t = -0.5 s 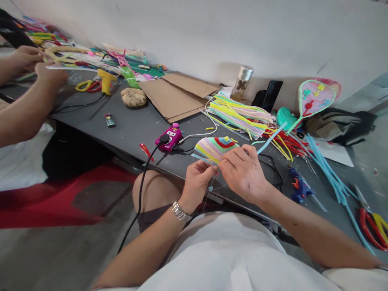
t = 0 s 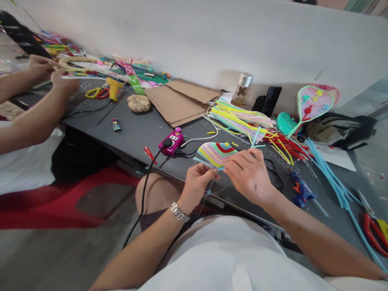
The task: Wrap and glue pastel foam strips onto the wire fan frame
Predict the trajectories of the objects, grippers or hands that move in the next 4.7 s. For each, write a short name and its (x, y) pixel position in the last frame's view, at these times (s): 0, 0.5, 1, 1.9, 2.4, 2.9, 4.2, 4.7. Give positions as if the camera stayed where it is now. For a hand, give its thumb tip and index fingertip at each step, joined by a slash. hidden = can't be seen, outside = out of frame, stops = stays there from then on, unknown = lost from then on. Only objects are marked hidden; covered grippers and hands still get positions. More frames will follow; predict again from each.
wire fan frame with pastel rainbow strips: (215, 157) (218, 158) (233, 167) (239, 164) (242, 165) (238, 164) (216, 190) (217, 191)
left hand: (219, 170)/(215, 175) (220, 172)/(216, 176) (230, 179)/(224, 181) (229, 152)/(225, 148) (230, 152)/(224, 152) (221, 168)/(225, 166) (210, 190)/(205, 190) (210, 189)/(208, 197)
right hand: (226, 166)/(227, 170) (227, 172)/(229, 177) (226, 154)/(225, 157) (230, 149)/(232, 149) (231, 148)/(234, 152) (241, 179)/(230, 178) (219, 188)/(218, 193) (221, 187)/(219, 193)

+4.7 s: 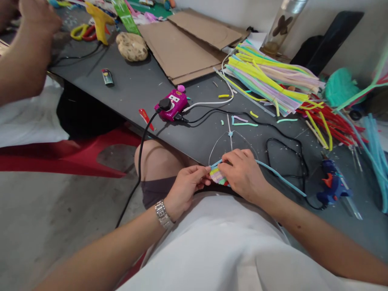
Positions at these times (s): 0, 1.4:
wire fan frame with pastel rainbow strips: (221, 171) (229, 179)
left hand: (213, 168)/(210, 175) (222, 176)/(216, 179)

